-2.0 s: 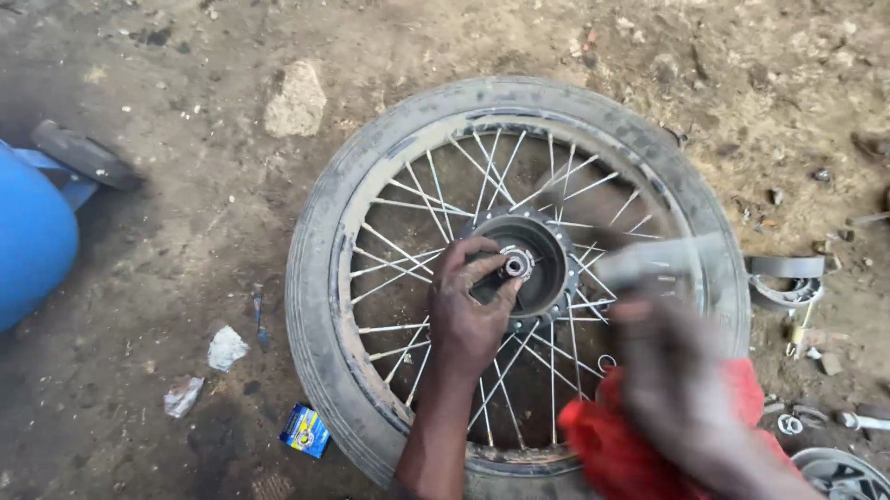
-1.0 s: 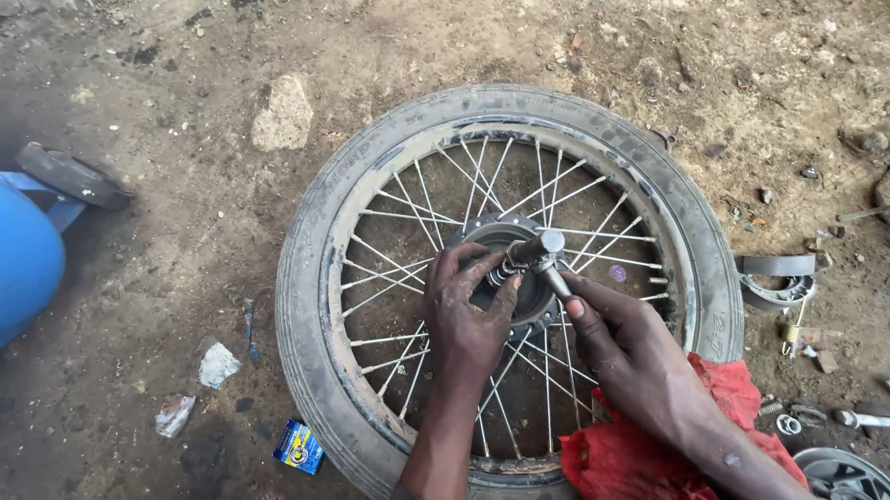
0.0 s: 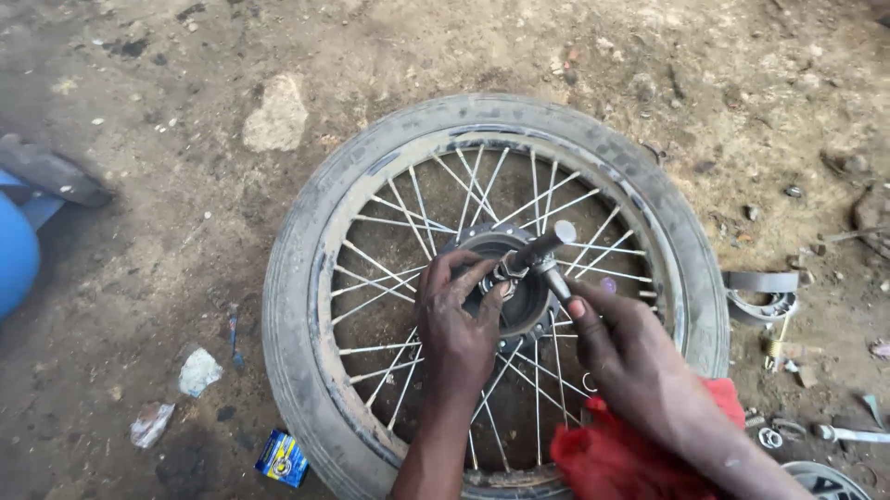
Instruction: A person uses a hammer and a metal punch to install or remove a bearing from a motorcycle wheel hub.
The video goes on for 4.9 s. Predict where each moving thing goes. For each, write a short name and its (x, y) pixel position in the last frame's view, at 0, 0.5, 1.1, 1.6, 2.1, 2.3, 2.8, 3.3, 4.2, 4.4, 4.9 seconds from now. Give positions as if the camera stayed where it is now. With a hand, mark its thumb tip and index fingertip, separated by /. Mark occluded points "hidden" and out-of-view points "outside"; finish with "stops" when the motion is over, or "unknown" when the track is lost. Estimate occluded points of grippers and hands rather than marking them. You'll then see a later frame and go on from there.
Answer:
metal T-shaped hammer: (547, 261) (522, 282) (514, 283) (564, 283) (579, 241) (569, 255) (546, 288) (520, 284) (523, 282) (555, 235) (555, 287)
metal socket punch: (499, 272) (482, 284) (489, 279) (503, 282) (503, 284) (503, 286) (497, 282) (486, 283) (487, 281) (489, 275) (494, 275)
red rag: (629, 453) (629, 471) (634, 466) (636, 483) (646, 475) (672, 452) (642, 485) (634, 474) (618, 474) (625, 465) (609, 477)
left hand: (507, 279)/(493, 266) (502, 293)/(485, 274) (501, 294)/(484, 272) (514, 294)/(499, 273) (514, 294)/(500, 279) (510, 297)/(500, 277) (507, 296)/(496, 279) (502, 288)/(486, 271) (497, 292)/(482, 275) (503, 289)/(486, 276) (493, 285)/(487, 277)
right hand: (569, 305)/(546, 286) (549, 328)/(529, 297) (545, 325)/(520, 314) (591, 329)/(557, 299) (611, 301)/(587, 273) (777, 377)/(798, 149) (569, 332)/(538, 312) (545, 327)/(518, 310) (545, 334)/(523, 329) (594, 304)/(586, 265) (578, 339)/(551, 302)

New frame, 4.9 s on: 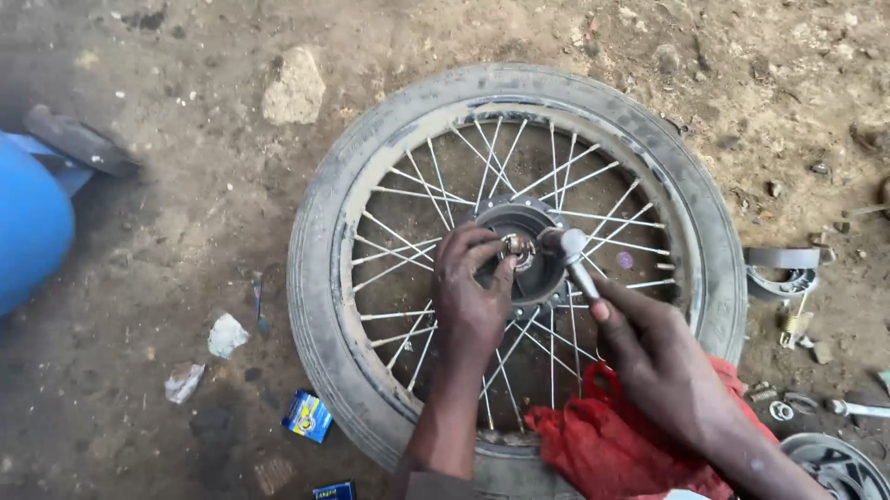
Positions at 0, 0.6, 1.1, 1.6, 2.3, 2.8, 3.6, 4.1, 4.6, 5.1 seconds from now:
metal T-shaped hammer: (573, 258) (635, 282) (643, 298) (636, 279) (590, 241) (556, 267) (579, 254) (587, 261) (593, 267) (582, 256)
metal socket punch: (512, 247) (478, 238) (501, 229) (520, 251) (519, 257) (512, 258) (518, 256) (520, 265) (504, 247) (511, 242)
red rag: (619, 439) (640, 432) (641, 398) (644, 418) (651, 450) (642, 451) (644, 442) (706, 420) (653, 458) (655, 442)
left hand: (510, 256)/(505, 249) (480, 245)/(476, 229) (496, 237)/(500, 211) (529, 255)/(520, 240) (526, 270)/(512, 247) (527, 271)/(514, 253) (526, 270)/(514, 250) (526, 279)/(517, 257) (511, 259)/(502, 230) (517, 253)/(504, 233)
right hand: (594, 308)/(567, 274) (653, 336)/(651, 297) (653, 337)/(652, 305) (646, 326)/(639, 309) (620, 304)/(589, 257) (583, 329)/(568, 279) (602, 309)/(572, 280) (801, 115)/(797, 161) (614, 319)/(582, 291) (605, 307)/(573, 287)

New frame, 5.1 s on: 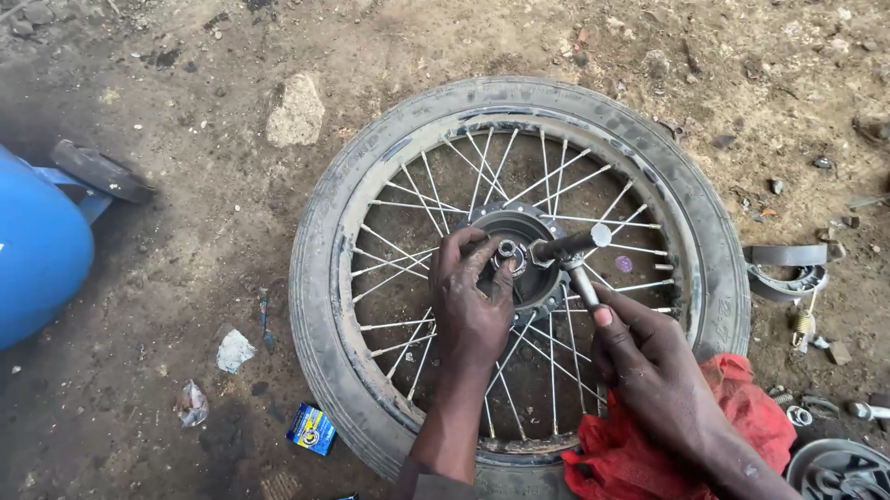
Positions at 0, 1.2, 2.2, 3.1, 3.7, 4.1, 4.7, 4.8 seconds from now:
metal T-shaped hammer: (573, 261) (562, 241) (575, 242) (565, 281) (654, 278) (727, 378) (723, 478) (703, 489)
metal socket punch: (505, 250) (502, 254) (517, 256) (487, 252) (470, 250) (487, 250) (502, 248) (503, 254)
red rag: (654, 447) (627, 433) (645, 422) (664, 444) (703, 431) (743, 425) (798, 480) outside
left hand: (510, 260)/(498, 241) (506, 268)/(496, 241) (528, 266)/(517, 250) (544, 305)/(483, 219) (482, 258)/(476, 241) (493, 258)/(483, 237) (510, 256)/(498, 242) (515, 260)/(501, 249)
right hand: (597, 311)/(567, 292) (588, 295)/(561, 264) (601, 296)/(566, 267) (585, 318)/(595, 357) (685, 333)/(682, 300) (707, 425)/(735, 395) (754, 455)/(747, 437) (722, 425)/(713, 397)

